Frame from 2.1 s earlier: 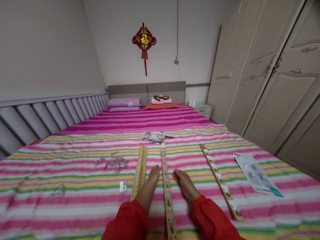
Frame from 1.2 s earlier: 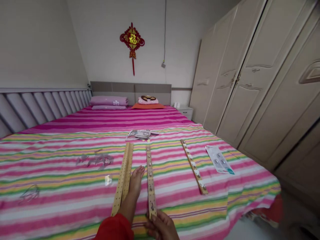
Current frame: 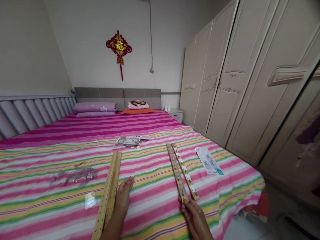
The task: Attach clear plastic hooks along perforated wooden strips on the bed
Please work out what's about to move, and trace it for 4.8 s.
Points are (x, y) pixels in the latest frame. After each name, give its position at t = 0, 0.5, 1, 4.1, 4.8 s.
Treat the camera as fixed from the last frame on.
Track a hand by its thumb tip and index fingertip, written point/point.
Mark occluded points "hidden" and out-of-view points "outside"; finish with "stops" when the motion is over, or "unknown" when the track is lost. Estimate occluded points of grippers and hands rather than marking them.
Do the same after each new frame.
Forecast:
perforated wooden strip: (114, 187) (114, 187) (114, 187) hidden (127, 188)
clear plastic hook: (90, 200) (90, 200) (90, 200) (93, 202) (120, 211)
left hand: (130, 180)/(131, 178) (129, 181)/(131, 178) (130, 181)/(131, 178) (89, 200)/(89, 203) (116, 204)/(112, 212)
right hand: (184, 200)/(182, 197) (190, 200)/(189, 198) (191, 200)/(191, 199) unknown

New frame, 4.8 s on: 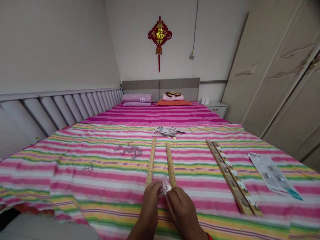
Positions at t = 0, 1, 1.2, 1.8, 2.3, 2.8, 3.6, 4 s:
clear plastic hook: (166, 187) (174, 188) (173, 190) (176, 196) (177, 201) (177, 203) stops
left hand: (164, 181)/(160, 186) (171, 185)/(169, 187) (170, 184)/(168, 187) (174, 186)/(171, 192) (175, 190)/(172, 194) stops
right hand: (169, 195)/(166, 199) (181, 187)/(181, 194) (180, 189)/(180, 196) (183, 196)/(183, 204) (182, 200)/(184, 209) (181, 201)/(184, 212) (183, 197)/(183, 211) (178, 192)/(179, 207)

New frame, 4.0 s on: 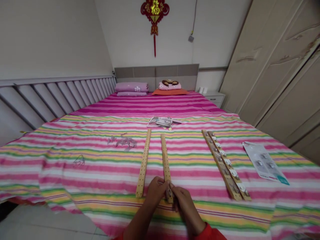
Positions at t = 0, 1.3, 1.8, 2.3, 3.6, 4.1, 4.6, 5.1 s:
clear plastic hook: hidden hidden (131, 143) (142, 164) (173, 191) (169, 184) (168, 174) (168, 173)
left hand: (168, 181)/(165, 183) (132, 149)/(132, 151) (132, 145)/(132, 149) (143, 160)/(141, 162) (169, 186)/(169, 181) (168, 180)/(165, 184) (167, 171)/(165, 173) (165, 171)/(164, 173)

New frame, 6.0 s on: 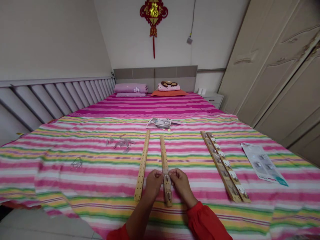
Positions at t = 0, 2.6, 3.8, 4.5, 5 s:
clear plastic hook: hidden (123, 146) (167, 178) (172, 181) (168, 181)
left hand: (165, 174)/(163, 175) (126, 148)/(126, 152) (164, 175)/(163, 175) (171, 185)/(169, 183) (166, 180)/(161, 178)
right hand: (168, 171)/(170, 174) (172, 172)/(170, 171) (174, 177)/(170, 173) (178, 176)/(174, 178) (174, 181)/(172, 182)

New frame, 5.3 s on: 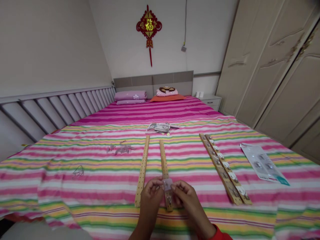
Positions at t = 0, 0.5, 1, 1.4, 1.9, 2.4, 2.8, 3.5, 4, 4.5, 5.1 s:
clear plastic hook: (167, 185) (167, 177) (165, 165) (164, 167) stops
left hand: (166, 186)/(161, 185) (167, 176)/(165, 177) (164, 163)/(163, 164) (162, 165)/(162, 166) (162, 165)/(162, 167) (163, 166)/(161, 167) (163, 166)/(161, 168) (164, 163)/(161, 168) (164, 163)/(161, 168) (139, 153)/(140, 152) (132, 145)/(133, 146)
right hand: (172, 184)/(173, 189) (171, 172)/(172, 174) (168, 163)/(170, 167) (167, 165)/(170, 168) (167, 165)/(169, 168) (167, 165)/(170, 169) (166, 166)/(168, 166) (167, 169)/(168, 165) (166, 169)/(167, 165) (170, 164)/(168, 165) (170, 163)/(168, 166)

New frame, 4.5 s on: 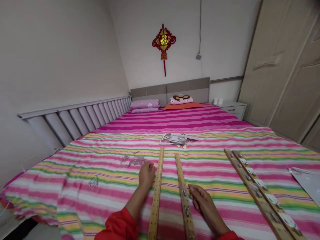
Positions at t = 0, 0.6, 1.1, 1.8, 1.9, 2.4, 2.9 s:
clear plastic hook: hidden (142, 157) (158, 163) (182, 191) (183, 194) (188, 203) (194, 212)
left hand: (153, 167)/(155, 167) (146, 158)/(147, 158) (155, 163)/(155, 163) (177, 184)/(175, 187) (180, 188)/(177, 191) (191, 211)/(190, 213) (191, 216)/(185, 208)
right hand: (191, 187)/(188, 187) (191, 186)/(188, 188) (192, 186)/(189, 188) (187, 198)/(188, 190) (184, 202)/(187, 192) (191, 218)/(189, 202) unknown

